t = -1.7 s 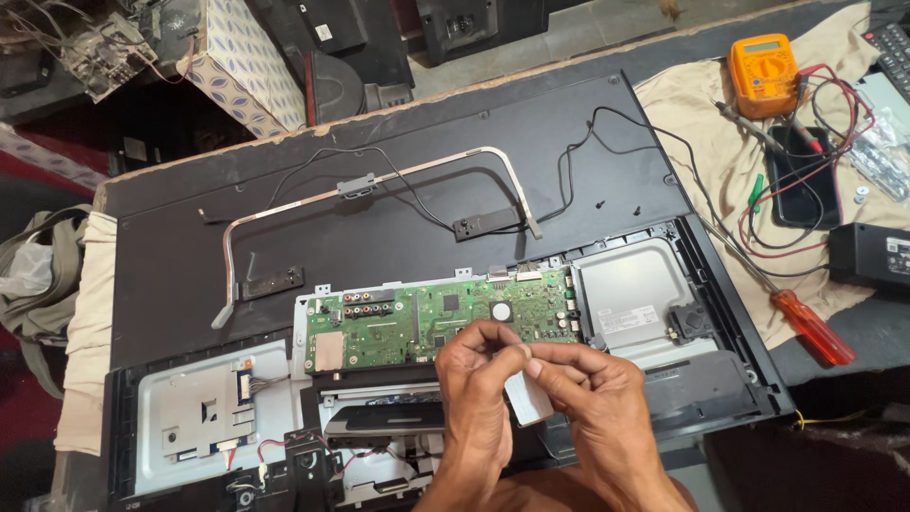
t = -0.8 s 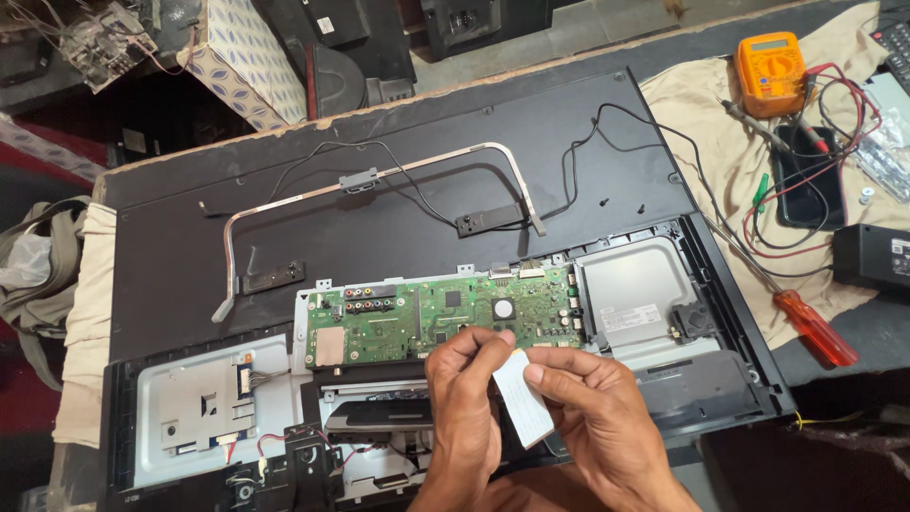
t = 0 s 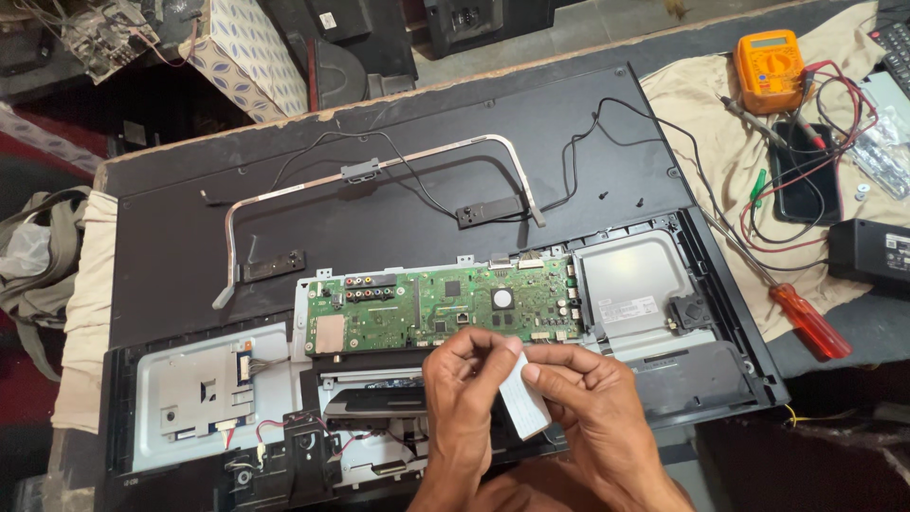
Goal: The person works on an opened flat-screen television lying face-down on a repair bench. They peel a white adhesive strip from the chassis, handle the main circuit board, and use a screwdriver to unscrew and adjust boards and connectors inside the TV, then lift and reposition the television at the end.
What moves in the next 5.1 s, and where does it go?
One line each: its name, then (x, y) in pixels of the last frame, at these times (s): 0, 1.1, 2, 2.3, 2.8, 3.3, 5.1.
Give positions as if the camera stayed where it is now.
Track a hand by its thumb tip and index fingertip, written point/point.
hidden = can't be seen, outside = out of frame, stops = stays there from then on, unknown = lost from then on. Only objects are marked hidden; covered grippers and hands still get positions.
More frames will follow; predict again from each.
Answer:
white flat ribbon cable: (522, 395) outside outside outside outside outside hidden
left hand: (515, 346)/(512, 354) outside outside outside outside outside/(700, 511) unknown
right hand: (532, 369)/(521, 352) outside outside outside outside outside/(702, 509) outside

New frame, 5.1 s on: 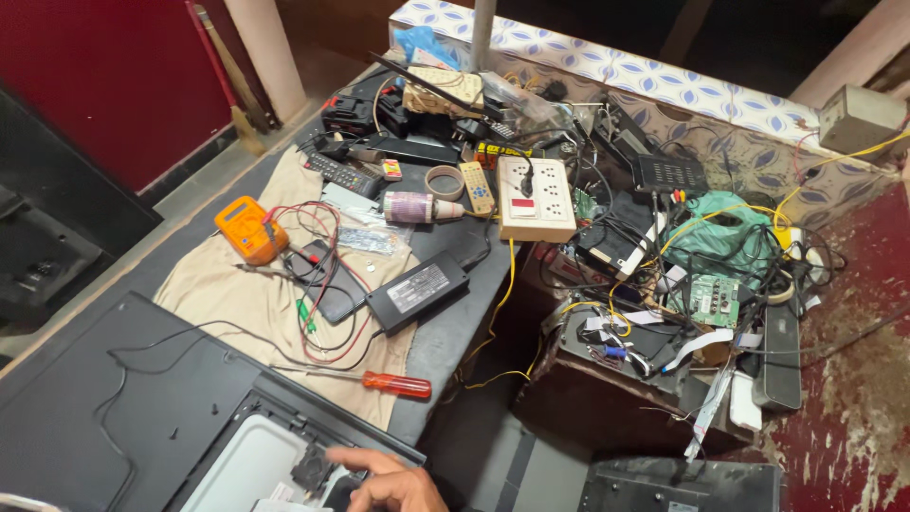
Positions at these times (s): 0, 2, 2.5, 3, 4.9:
white flat ribbon cable: hidden hidden hidden outside (179, 374)

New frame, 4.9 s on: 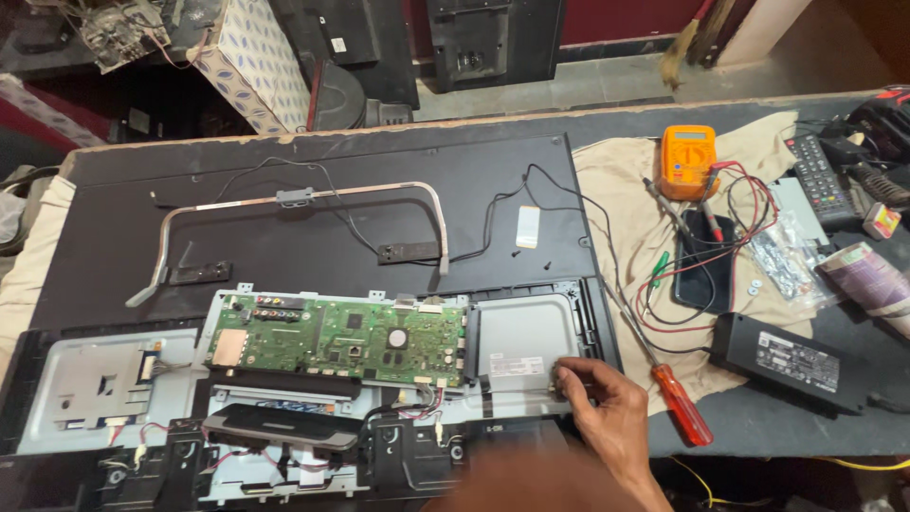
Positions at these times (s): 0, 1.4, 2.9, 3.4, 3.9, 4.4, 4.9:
long black and silver plastic trim module: (282, 427) (282, 427) (282, 427) (257, 421) (242, 444) (236, 477) (243, 506)
left hand: outside/(694, 499) (474, 342)/(455, 314) (181, 446)/(200, 387) (162, 427)/(173, 408) (142, 456)/(147, 438) (142, 504)/(136, 448) outside/(135, 498)
right hand: (564, 372)/(562, 362) (573, 341)/(572, 330) (393, 401)/(400, 365) (308, 445)/(296, 424) (301, 464)/(280, 445) (289, 510)/(277, 468) outside/(285, 500)

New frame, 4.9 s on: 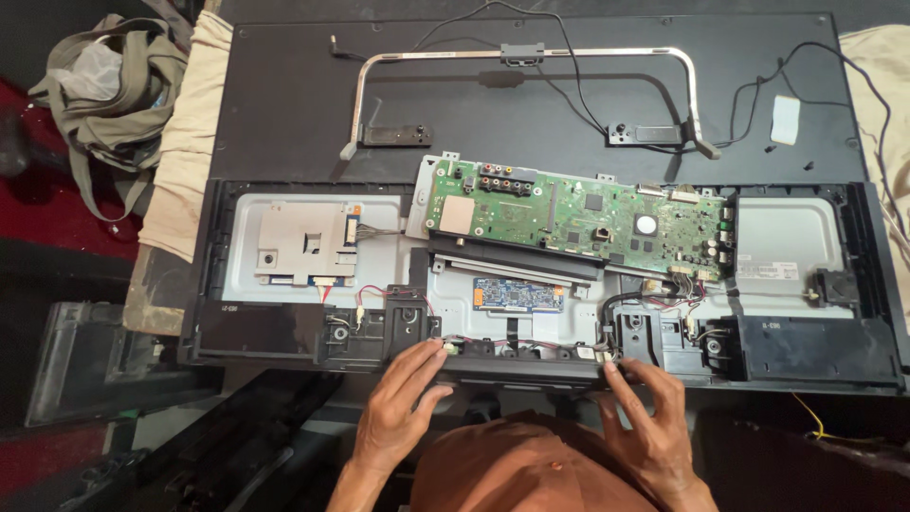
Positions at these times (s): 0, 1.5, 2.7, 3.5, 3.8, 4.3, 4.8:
left hand: (445, 388)/(442, 349) (436, 378)/(422, 359) (440, 383)/(435, 357) (467, 361)/(476, 334) (483, 395)/(474, 359) (609, 402)/(617, 367) (638, 411)/(635, 376)
right hand: (607, 399)/(608, 367) (595, 389)/(597, 368) (605, 393)/(609, 370) (719, 314)/(727, 286) (825, 162)/(829, 145) (843, 146)/(833, 140) (856, 162)/(856, 154)

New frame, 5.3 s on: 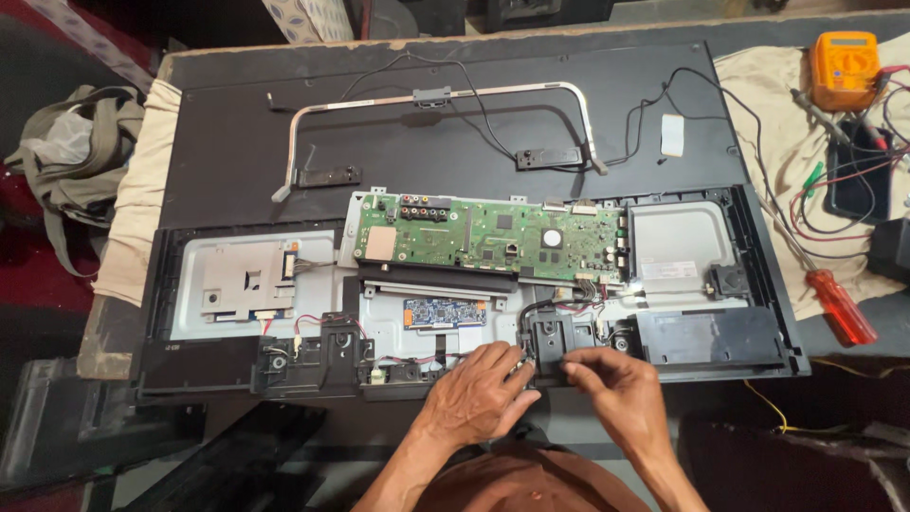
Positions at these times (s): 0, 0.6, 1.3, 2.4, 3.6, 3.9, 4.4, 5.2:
small black screw: (563, 364) (534, 366) (527, 365) hidden hidden hidden hidden hidden
left hand: (532, 399)/(525, 366) (528, 397)/(516, 370) (522, 398)/(514, 369) (523, 393)/(511, 374) (510, 363)/(516, 358) (507, 363)/(516, 354) (508, 362)/(517, 353) (521, 372)/(525, 362)
right hand: (570, 365)/(566, 359) (540, 369)/(538, 370) (534, 365)/(535, 367) (540, 367)/(534, 354) (542, 376)/(527, 361) (545, 370)/(537, 357) (534, 368)/(531, 358) (654, 348)/(651, 333)

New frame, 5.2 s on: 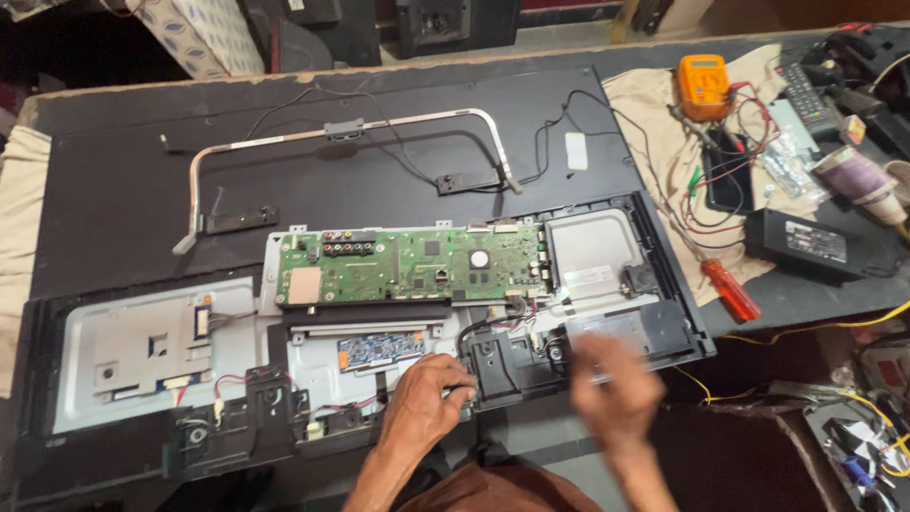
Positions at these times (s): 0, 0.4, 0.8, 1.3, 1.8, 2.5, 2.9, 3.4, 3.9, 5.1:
long black and silver plastic trim module: (363, 437) (363, 434) (370, 435) (365, 435) (348, 444) (344, 445) (345, 446) (339, 447) (332, 452) (373, 442)
red-handled screwdriver: (717, 273) (720, 274) (770, 251) (755, 294) (529, 405) (511, 420) (504, 423) (515, 414) (525, 416) (516, 436)
left hand: (470, 394)/(473, 383) (472, 396)/(475, 386) (478, 394)/(480, 384) (475, 395)/(482, 380) (469, 398)/(477, 384) (466, 398)/(476, 387) (464, 399)/(476, 388) (462, 402)/(465, 386) (457, 412)/(476, 392) (456, 409)/(466, 396)
right hand: (589, 351)/(583, 338) (727, 287)/(744, 267) (793, 284)/(802, 270) (796, 298)/(792, 281) (528, 398)/(570, 372) (516, 408)/(551, 388) (493, 415)/(540, 399) (520, 408)/(551, 393) (530, 410)/(570, 397) (527, 433)/(569, 427)

